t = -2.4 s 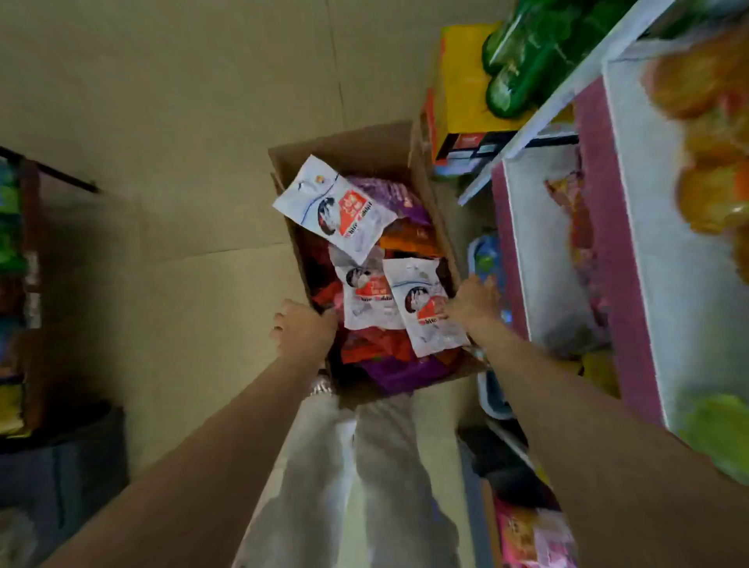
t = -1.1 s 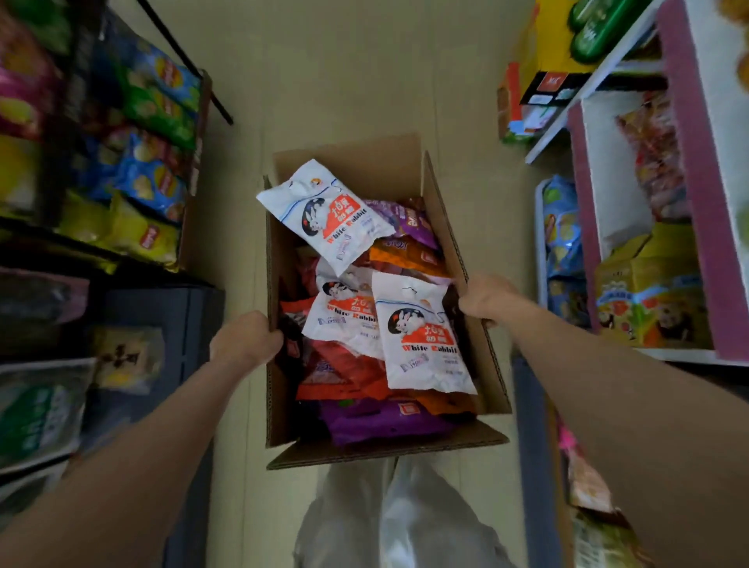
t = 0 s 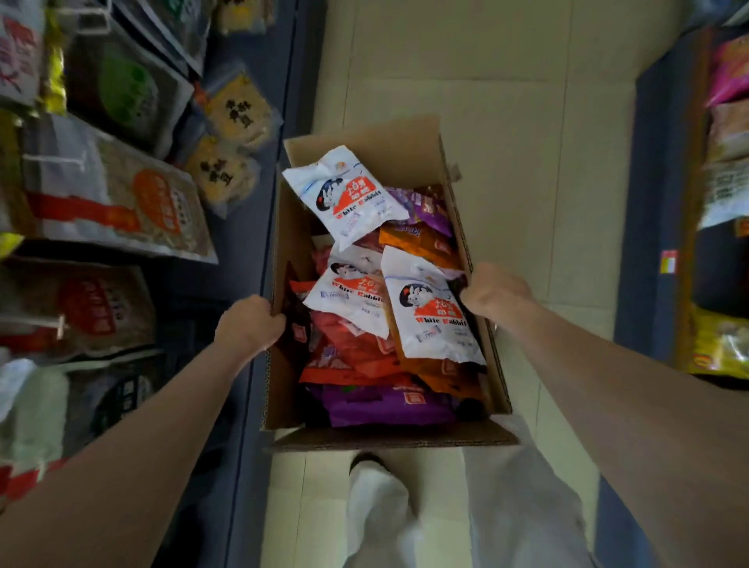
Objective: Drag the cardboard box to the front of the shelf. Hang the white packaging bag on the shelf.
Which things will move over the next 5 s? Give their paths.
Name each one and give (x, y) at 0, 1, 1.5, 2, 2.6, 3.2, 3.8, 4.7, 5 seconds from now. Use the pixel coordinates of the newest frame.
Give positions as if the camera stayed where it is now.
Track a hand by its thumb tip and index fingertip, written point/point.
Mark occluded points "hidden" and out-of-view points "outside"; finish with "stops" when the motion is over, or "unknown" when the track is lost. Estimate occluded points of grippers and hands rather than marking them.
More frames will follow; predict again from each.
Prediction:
open cardboard box: (377, 293) (296, 413) stops
White Rabbit candy bag: (429, 308) (429, 308) (429, 308) (336, 444) outside hidden hidden hidden hidden
left hand: (280, 311)/(266, 330) (280, 472)/(268, 442) (282, 455)/(272, 435) (289, 477)/(293, 457) outside unknown
right hand: (467, 284)/(474, 283) (308, 433)/(293, 414) (266, 427)/(265, 418) (342, 425)/(341, 413) unknown

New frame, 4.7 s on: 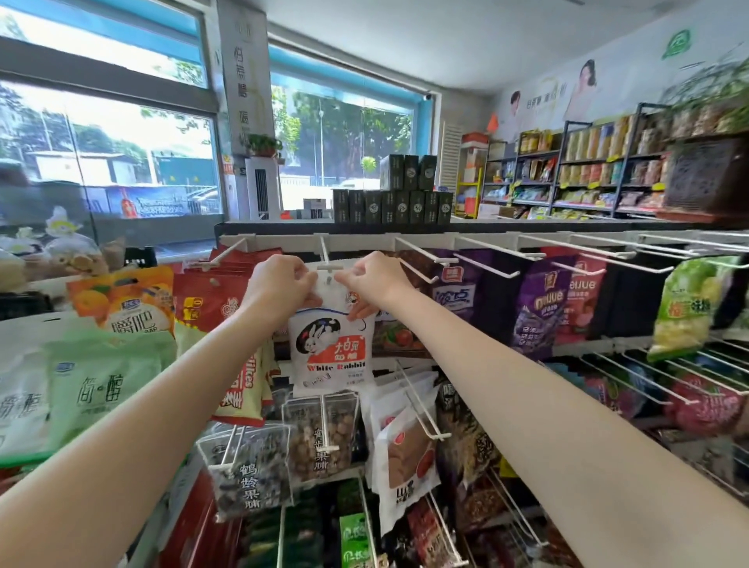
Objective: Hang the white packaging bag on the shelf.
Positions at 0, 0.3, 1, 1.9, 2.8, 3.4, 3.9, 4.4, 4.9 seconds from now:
White Rabbit candy bag: (331, 334) (323, 327) hidden hidden hidden (336, 312) (336, 312) hidden hidden
White Rabbit candy bag: outside outside outside outside outside (643, 378) (422, 400) (338, 333) (334, 336)
left hand: (314, 273)/(312, 282) (289, 271)/(299, 261) (628, 477)/(629, 469) outside outside (625, 321)/(619, 295) (390, 332)/(393, 332) (315, 259)/(310, 261) (309, 256)/(304, 260)
right hand: (335, 273)/(344, 289) (345, 275)/(351, 276) (679, 459)/(665, 473) outside outside (670, 310)/(670, 310) (424, 325)/(422, 329) (349, 273)/(341, 284) (351, 269)/(343, 278)

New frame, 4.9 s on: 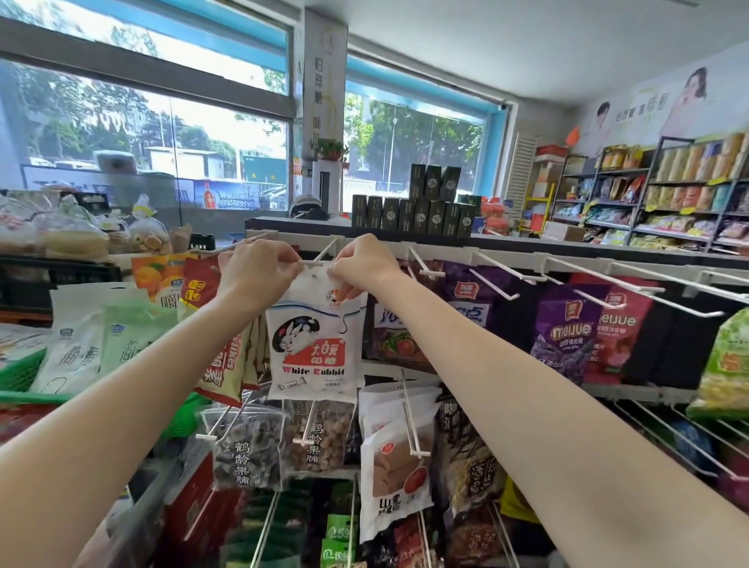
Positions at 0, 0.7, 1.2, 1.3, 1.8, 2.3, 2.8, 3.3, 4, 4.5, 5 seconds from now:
White Rabbit candy bag: outside outside outside outside outside outside outside (715, 479) (323, 372) (316, 339) (302, 331)
left hand: (303, 255)/(301, 259) (398, 360)/(406, 343) outside outside outside outside outside (707, 430)/(706, 447) (307, 301)/(307, 301) (295, 273)/(297, 279) (371, 347)/(379, 331)
right hand: (341, 272)/(336, 280) (411, 328)/(393, 333) outside outside outside outside outside outside (345, 303)/(349, 315) (331, 276)/(332, 288) (373, 283)/(355, 294)

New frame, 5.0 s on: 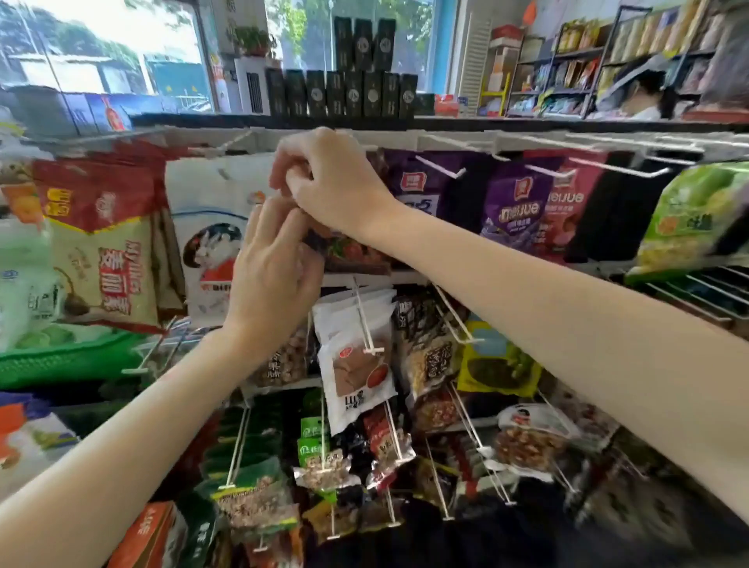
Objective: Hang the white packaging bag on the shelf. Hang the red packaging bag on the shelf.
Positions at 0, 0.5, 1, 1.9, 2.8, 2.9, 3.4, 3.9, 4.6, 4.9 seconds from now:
red candy bag: outside outside outside outside (611, 407) (602, 414) (437, 361) (448, 295) (362, 261) (356, 246)
left hand: (302, 247)/(310, 229) (592, 458)/(578, 445) outside outside (664, 344)/(680, 357) (649, 347)/(642, 361) (454, 284)/(442, 302) (462, 205)/(445, 213) (346, 167)/(336, 174) (321, 172)/(322, 149)
right hand: (293, 168)/(274, 186) (649, 439)/(638, 454) outside outside (691, 346)/(694, 351) (664, 342)/(683, 350) (467, 288)/(486, 294) (477, 214)/(485, 222) (384, 165)/(377, 170) (378, 167)/(375, 178)

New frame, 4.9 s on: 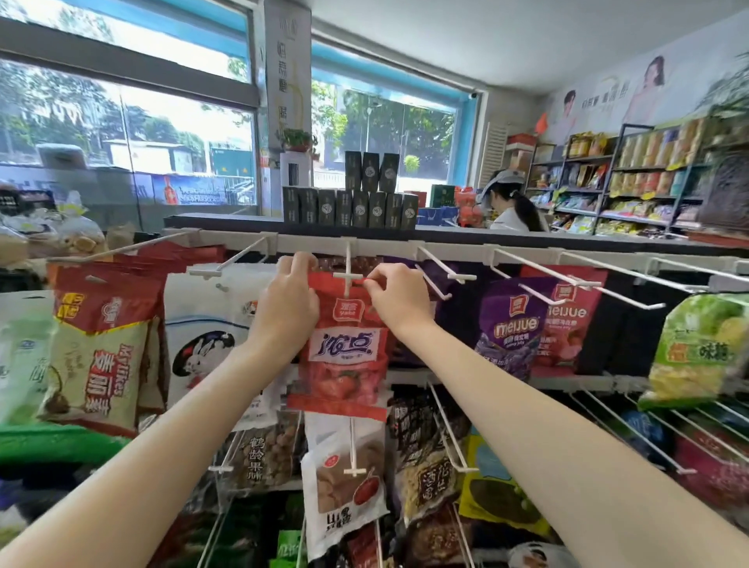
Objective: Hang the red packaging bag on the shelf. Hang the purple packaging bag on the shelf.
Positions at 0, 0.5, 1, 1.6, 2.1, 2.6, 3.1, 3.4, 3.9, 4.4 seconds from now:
red candy bag: (345, 345) (339, 325) stops
purple Meijue gummy bag: outside outside outside outside outside outside outside outside (653, 432) (547, 348)
left hand: (310, 283)/(315, 261) (376, 392)/(384, 373) outside outside outside outside outside outside (603, 351)/(620, 359) (522, 289)/(529, 295)
right hand: (368, 276)/(365, 285) (400, 351)/(385, 317) outside outside outside outside outside outside (664, 348)/(642, 348) (572, 291)/(569, 307)

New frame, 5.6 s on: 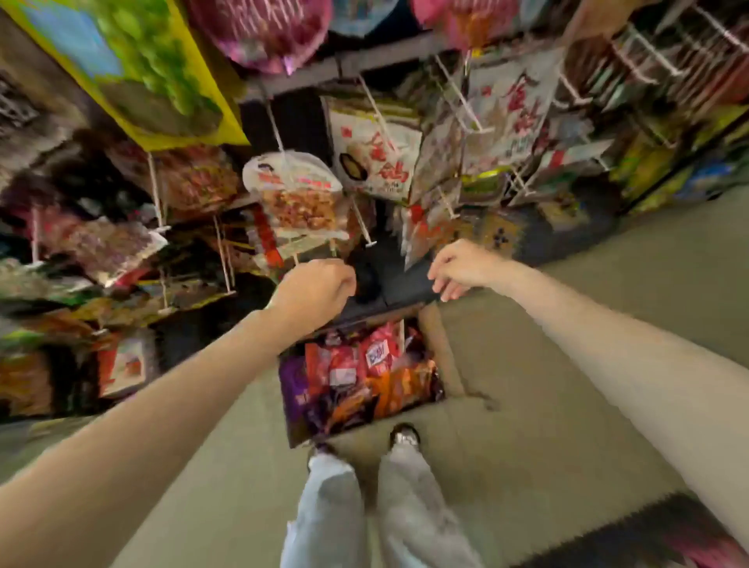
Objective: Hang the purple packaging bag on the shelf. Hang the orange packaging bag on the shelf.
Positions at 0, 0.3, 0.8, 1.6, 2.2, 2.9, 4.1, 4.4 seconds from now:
orange candy bag: (405, 388) (405, 388) (386, 389) hidden hidden hidden hidden hidden
left hand: (345, 277)/(349, 285) (342, 342)/(347, 347) (341, 370)/(347, 372) unknown
right hand: (447, 272)/(436, 284) (409, 350)/(405, 344) (392, 373)/(388, 375) unknown

